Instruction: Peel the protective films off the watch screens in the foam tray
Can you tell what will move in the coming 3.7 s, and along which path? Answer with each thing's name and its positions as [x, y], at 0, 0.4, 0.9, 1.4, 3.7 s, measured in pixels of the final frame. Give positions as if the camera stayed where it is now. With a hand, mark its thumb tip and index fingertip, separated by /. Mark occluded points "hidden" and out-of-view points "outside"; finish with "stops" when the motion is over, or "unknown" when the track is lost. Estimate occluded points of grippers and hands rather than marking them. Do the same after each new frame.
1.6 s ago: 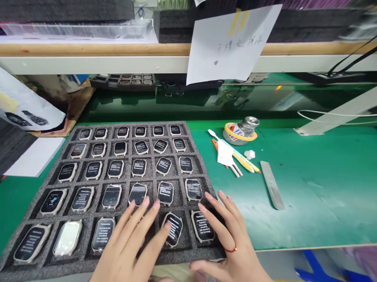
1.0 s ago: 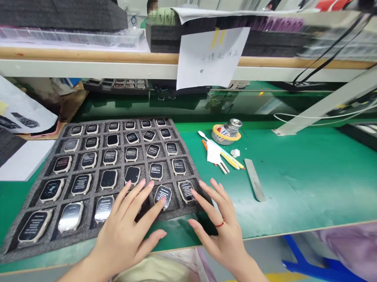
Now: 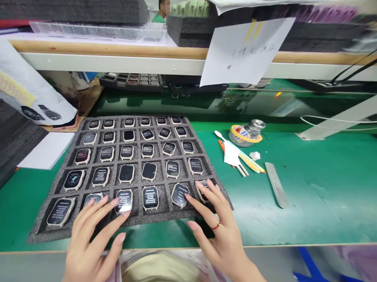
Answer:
left hand: [116, 227]/[129, 214] [145, 224]/[151, 203] [143, 225]/[149, 201] [131, 229]/[140, 212] [112, 260]/[128, 251]
right hand: [193, 216]/[188, 197] [188, 221]/[183, 200] [185, 220]/[179, 200] [186, 221]/[179, 199] [190, 222]/[184, 209]

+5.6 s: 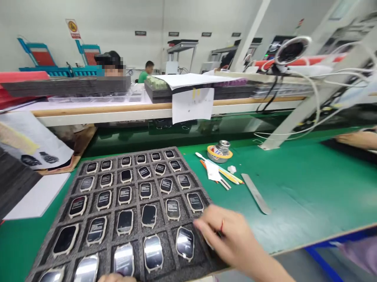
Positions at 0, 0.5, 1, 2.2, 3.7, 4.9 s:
orange pick tool: [206, 168] [205, 165] [204, 149] [183, 140] [167, 141] [168, 146]
right hand: [198, 215]/[207, 231] [205, 170]/[209, 166] [193, 143]/[201, 151] [173, 140]/[172, 144] [158, 138]/[159, 145] [157, 146]/[159, 151]

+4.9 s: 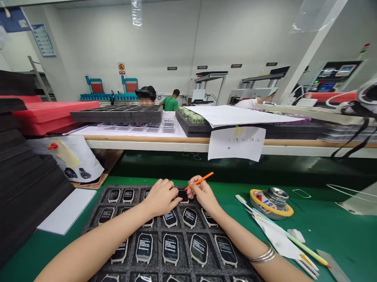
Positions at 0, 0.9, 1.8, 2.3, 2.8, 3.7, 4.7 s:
orange pick tool: [199, 181] [180, 180] [180, 182] [161, 178] [159, 180] [142, 180] [140, 181]
silver smartwatch: [147, 194] hidden [145, 198] [140, 200] [141, 197] hidden hidden
silver smartwatch: [128, 195] [128, 195] hidden hidden hidden [120, 197] [128, 197]
silver smartwatch: [114, 195] [114, 195] [114, 195] [114, 195] [114, 195] hidden [102, 201]
left hand: [181, 198]/[176, 197] [164, 202]/[165, 194] [153, 203]/[150, 198] [146, 204]/[147, 196] [146, 202]/[145, 189] [128, 203]/[128, 194] [110, 204]/[112, 196]
right hand: [186, 179]/[188, 185] [167, 179]/[166, 182] [166, 180]/[166, 184] [148, 177]/[147, 179] [146, 183]/[146, 186] [128, 179]/[128, 180] [127, 181]/[127, 183]

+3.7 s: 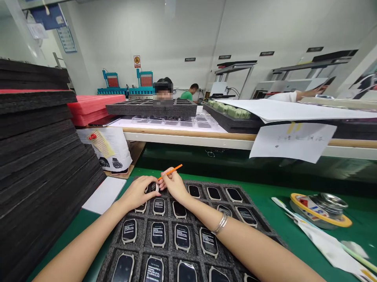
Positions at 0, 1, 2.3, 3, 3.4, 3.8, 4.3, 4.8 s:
orange pick tool: [171, 172] [171, 173] [155, 173] [159, 186] [160, 190] [159, 192] [169, 184] [183, 192]
silver smartwatch: hidden [135, 189] [137, 185] [144, 185] stops
left hand: [160, 193]/[159, 185] [143, 192]/[144, 185] [143, 190]/[144, 180] [142, 211]/[143, 205] [143, 209]/[145, 203] [144, 209]/[140, 192] [145, 211]/[146, 200] [162, 220]/[163, 208]
right hand: [158, 171]/[157, 171] [158, 172]/[158, 174] [145, 173]/[144, 173] [146, 188]/[147, 189] [149, 186]/[154, 191] [146, 189]/[154, 194] [156, 181]/[163, 187] [170, 190]/[169, 189]

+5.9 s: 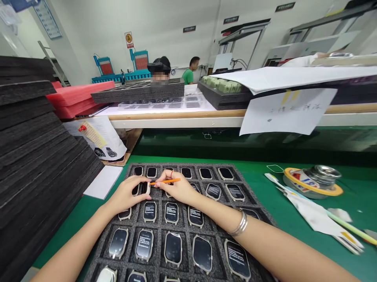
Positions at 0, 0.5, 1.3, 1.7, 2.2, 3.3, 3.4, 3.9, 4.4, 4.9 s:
orange pick tool: [165, 182] [203, 174] [192, 183] [191, 185] [215, 170] [209, 175] [209, 176] [209, 175] [259, 175] [243, 180]
silver smartwatch: [145, 188] hidden hidden hidden hidden [155, 186] stops
silver smartwatch: hidden [172, 190] [168, 189] [168, 190] [174, 192] hidden hidden hidden hidden [194, 187]
silver smartwatch: [194, 189] [194, 189] [194, 189] [194, 189] [194, 189] [189, 190] [189, 191] [190, 191] [206, 192] hidden
left hand: [150, 196]/[150, 181] [176, 195]/[177, 188] [172, 198]/[172, 184] [171, 198]/[171, 182] [181, 195]/[183, 187] [194, 200]/[191, 181] [194, 200]/[191, 181] [194, 198]/[190, 183] [210, 196]/[213, 189] [221, 199]/[218, 189]
right hand: [155, 184]/[160, 184] [192, 172]/[190, 173] [182, 182]/[182, 185] [182, 184]/[181, 188] [203, 167]/[201, 172] [199, 175]/[201, 182] [199, 175]/[201, 183] [197, 175]/[200, 183] [246, 169]/[240, 174] [232, 177]/[229, 183]

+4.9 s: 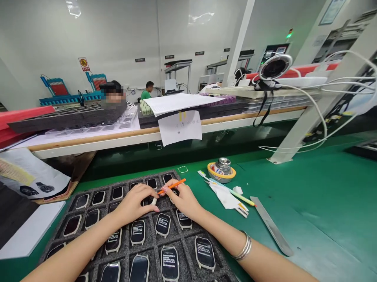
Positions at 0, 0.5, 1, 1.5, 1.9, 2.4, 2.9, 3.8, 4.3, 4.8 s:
orange pick tool: [172, 186] [170, 187] [196, 172] [190, 179] [187, 181] [187, 180] [192, 178] [195, 190] [192, 190] [189, 191]
silver smartwatch: [174, 197] [174, 197] [174, 197] [168, 195] [169, 194] [168, 195] [165, 190] stops
silver smartwatch: [184, 219] [184, 219] [184, 219] [184, 219] [184, 219] [184, 219] [184, 219] [173, 209] [170, 208] [170, 205]
left hand: [159, 209]/[157, 199] [160, 211]/[155, 189] [171, 205]/[170, 192] [175, 201]/[175, 193] [175, 202]/[173, 188] [175, 202]/[173, 189] [179, 208]/[177, 184] [182, 220]/[183, 209] [175, 215]/[175, 202] [175, 215]/[172, 193]
right hand: [163, 186]/[163, 192] [162, 187]/[161, 197] [188, 167]/[186, 172] [182, 175]/[182, 182] [178, 178]/[179, 185] [177, 179]/[180, 186] [184, 172]/[184, 179] [188, 184]/[188, 190] [181, 188]/[182, 194] [178, 190]/[181, 197]

